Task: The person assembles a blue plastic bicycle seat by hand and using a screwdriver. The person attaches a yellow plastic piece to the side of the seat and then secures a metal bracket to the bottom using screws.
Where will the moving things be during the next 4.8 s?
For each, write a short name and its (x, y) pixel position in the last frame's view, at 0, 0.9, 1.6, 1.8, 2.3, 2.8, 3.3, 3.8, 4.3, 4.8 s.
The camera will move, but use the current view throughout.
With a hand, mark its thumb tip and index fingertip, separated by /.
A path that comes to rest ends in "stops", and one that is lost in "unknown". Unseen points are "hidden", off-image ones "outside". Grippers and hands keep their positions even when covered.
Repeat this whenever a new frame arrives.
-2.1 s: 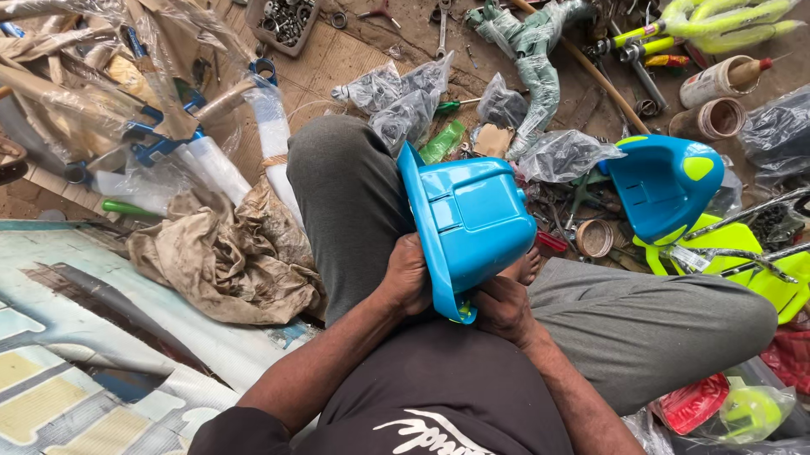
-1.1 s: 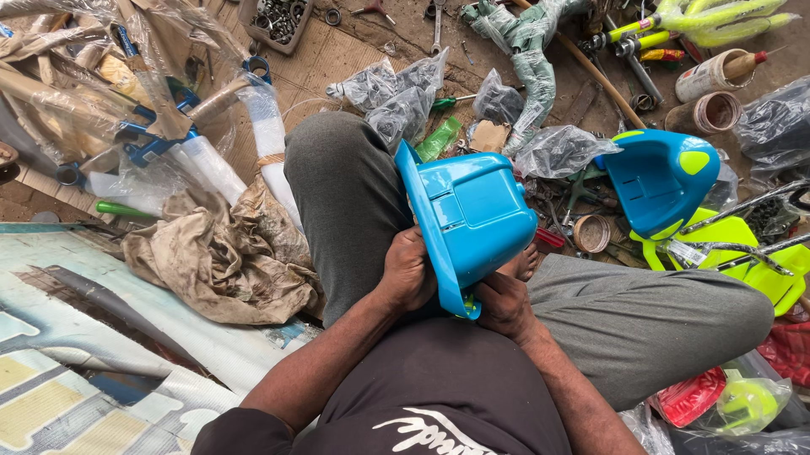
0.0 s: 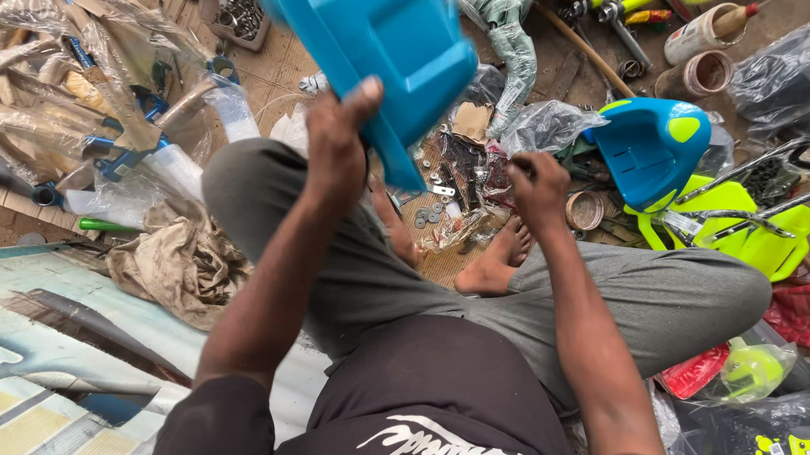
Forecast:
blue plastic seat with yellow patches: (386, 70) (405, 57) (450, 57) (458, 70) (507, 180) (505, 244) (503, 237) (494, 235) stops
metal bracket with ring: hidden hidden (477, 94) (468, 82) (489, 174) (497, 234) (494, 230) (489, 236) (495, 231) (494, 226)
left hand: (369, 93)/(381, 93) (377, 57)/(400, 76) (444, 88)/(445, 109) (460, 104)/(461, 116) (479, 187)/(483, 188) (486, 249)/(488, 251) (482, 238)/(487, 247) (479, 245)/(478, 245) stops
right hand: (511, 170)/(514, 161) (389, 196)/(390, 181) (489, 95)/(497, 81) (477, 86)/(487, 79) (679, 196)/(678, 184) (512, 277)/(519, 268) (493, 260)/(501, 254) (516, 266)/(512, 251) (494, 265)/(493, 257) (491, 262)/(494, 253)

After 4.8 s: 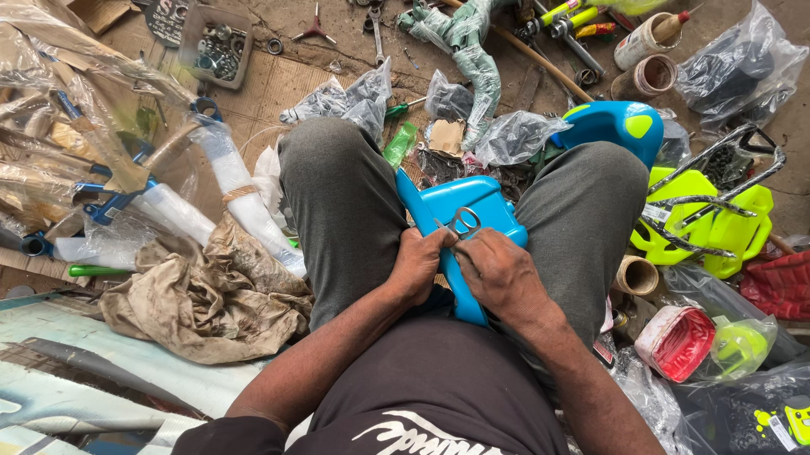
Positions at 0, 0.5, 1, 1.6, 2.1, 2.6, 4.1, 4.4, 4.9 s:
blue plastic seat with yellow patches: (461, 230) (458, 228) (456, 227) (458, 228) (461, 229) (458, 228) (363, 115) (336, 138) (338, 179)
metal bracket with ring: (461, 224) (460, 223) (459, 226) (459, 227) (463, 222) (462, 220) (402, 136) (392, 161) (394, 177)
left hand: (451, 239)/(445, 246) (450, 236)/(445, 243) (449, 237)/(444, 244) (449, 235)/(449, 238) (451, 234)/(450, 240) (449, 232)/(449, 241) (386, 129)/(375, 127) (371, 154)/(354, 146) (382, 168)/(363, 168)
right hand: (461, 257)/(462, 248) (460, 259)/(459, 248) (463, 260)/(473, 259) (486, 264)/(472, 252) (471, 261)/(467, 246) (461, 249)/(468, 247) (424, 171)/(427, 164) (418, 202)/(417, 198) (394, 180)/(397, 174)

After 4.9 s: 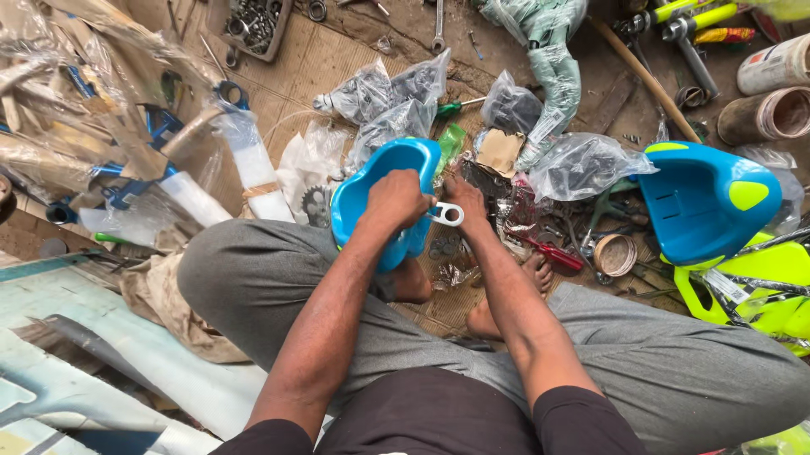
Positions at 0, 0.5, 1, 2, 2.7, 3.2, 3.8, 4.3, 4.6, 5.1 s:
blue plastic seat with yellow patches: (382, 202) (443, 233) (443, 233) (443, 233) (443, 233) (443, 233) (496, 162) (490, 139) stops
small screw with washer: hidden (513, 211) (523, 223) (523, 235) (520, 242) (508, 211) (452, 166) (477, 183) (491, 193) (497, 203)
left hand: (433, 202)/(411, 195) (505, 218)/(516, 197) (517, 231)/(518, 224) (512, 235)/(521, 230) (515, 234)/(523, 231) (503, 209)/(511, 203) (444, 168)/(450, 155) (471, 183)/(477, 172) (486, 192)/(492, 186) (494, 208)/(498, 204)
right hand: (440, 194)/(444, 187) (530, 212)/(527, 203) (526, 233)/(522, 227) (539, 235)/(524, 220) (543, 227)/(511, 222) (527, 212)/(514, 214) (516, 214)/(504, 227) (464, 252)/(466, 241) (474, 230)/(476, 227) (503, 206)/(501, 195)

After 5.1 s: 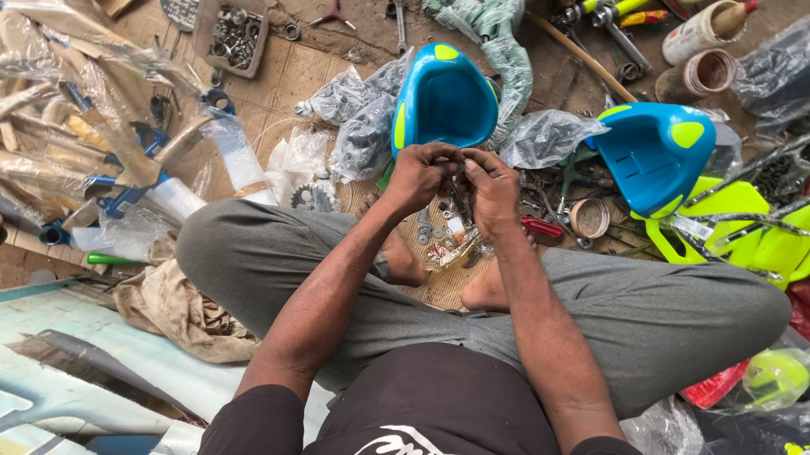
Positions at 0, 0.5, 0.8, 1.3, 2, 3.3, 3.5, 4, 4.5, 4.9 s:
blue plastic seat with yellow patches: (445, 104) (445, 104) (445, 104) (438, 99) (498, 244) (540, 306) (539, 299) (536, 295) (529, 285) (523, 289)
metal bracket with ring: hidden hidden hidden hidden (573, 263) (531, 336) (528, 330) (523, 325) (527, 314) (520, 324)
small screw with washer: (461, 161) (453, 162) (437, 161) (442, 148) hidden hidden hidden hidden hidden hidden
left hand: (458, 164)/(462, 161) (451, 157)/(446, 163) (437, 155)/(441, 166) (437, 147)/(436, 142) (507, 253)/(519, 259) (502, 299)/(509, 308) (495, 296)/(506, 297) (488, 292)/(499, 302) (503, 281)/(506, 285) (491, 284)/(499, 289)
right hand: (467, 163)/(463, 153) (458, 167)/(461, 154) (455, 173)/(453, 163) (445, 148)/(446, 147) (532, 299)/(569, 278) (551, 342)/(563, 351) (546, 340)/(558, 348) (542, 335)/(552, 338) (544, 324)/(555, 326) (534, 335)/(539, 322)

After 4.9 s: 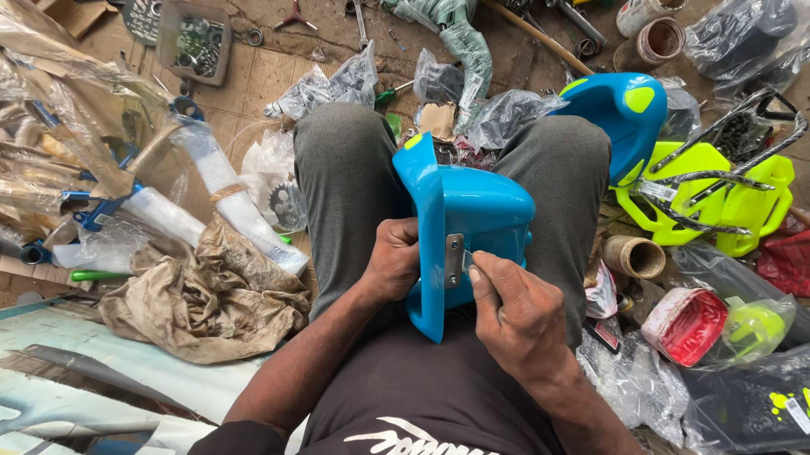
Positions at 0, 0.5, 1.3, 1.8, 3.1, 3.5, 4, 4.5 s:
blue plastic seat with yellow patches: (461, 230) (460, 227) (459, 229) (457, 228) (460, 267) stops
metal bracket with ring: (459, 260) (459, 255) (457, 259) (457, 258) (469, 262) (492, 266) stops
left hand: (440, 236)/(450, 243) (441, 231)/(446, 242) (443, 242)/(451, 246) (439, 243)/(450, 249) (479, 211)/(483, 243) (501, 209)/(510, 240) (492, 203)/(503, 235) (490, 204)/(502, 236)
right hand: (473, 269)/(475, 256) (475, 261)/(474, 250) (470, 273)/(469, 252) (474, 271)/(470, 245) (586, 268)/(586, 244) (495, 250)/(493, 233) (495, 253)/(490, 236) (509, 262)/(484, 240)

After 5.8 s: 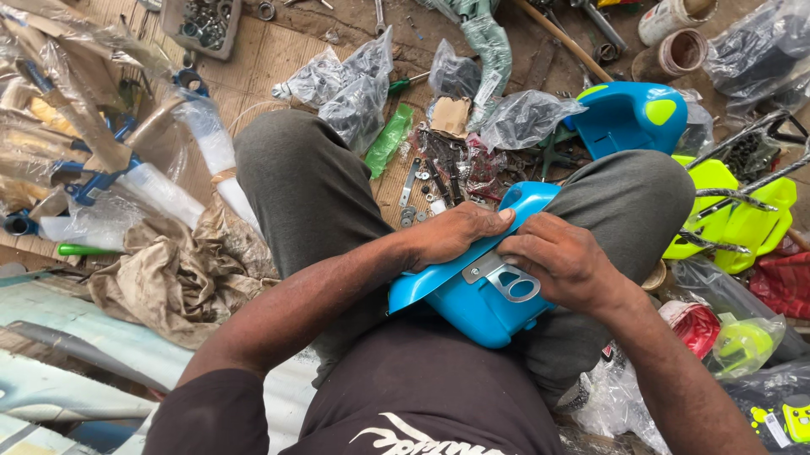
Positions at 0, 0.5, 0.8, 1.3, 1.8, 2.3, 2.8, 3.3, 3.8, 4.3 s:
blue plastic seat with yellow patches: (481, 269) (471, 269) (471, 265) (434, 194) (302, 135) (302, 144) stops
metal bracket with ring: (504, 274) (496, 273) (501, 270) (439, 183) hidden hidden hidden (366, 134) stops
small screw with washer: hidden hidden hidden hidden hidden hidden hidden (444, 131) (459, 135) (463, 129)
left hand: (508, 211)/(512, 246) (500, 212)/(509, 244) (497, 217)/(502, 246) (421, 166)/(429, 164) (359, 115)/(345, 117) (367, 96)/(348, 94) (404, 118)/(396, 112) (426, 144)/(435, 121) (455, 137)/(458, 125) (460, 146)/(462, 134)
right hand: (506, 262)/(508, 251) (493, 256)/(506, 245) (506, 255)/(505, 244) (492, 130)/(488, 139) (419, 212)/(418, 205) (417, 209)/(418, 204) (414, 178)/(414, 167) (455, 138)/(454, 140) (468, 136)/(469, 134) (470, 140)/(465, 142)

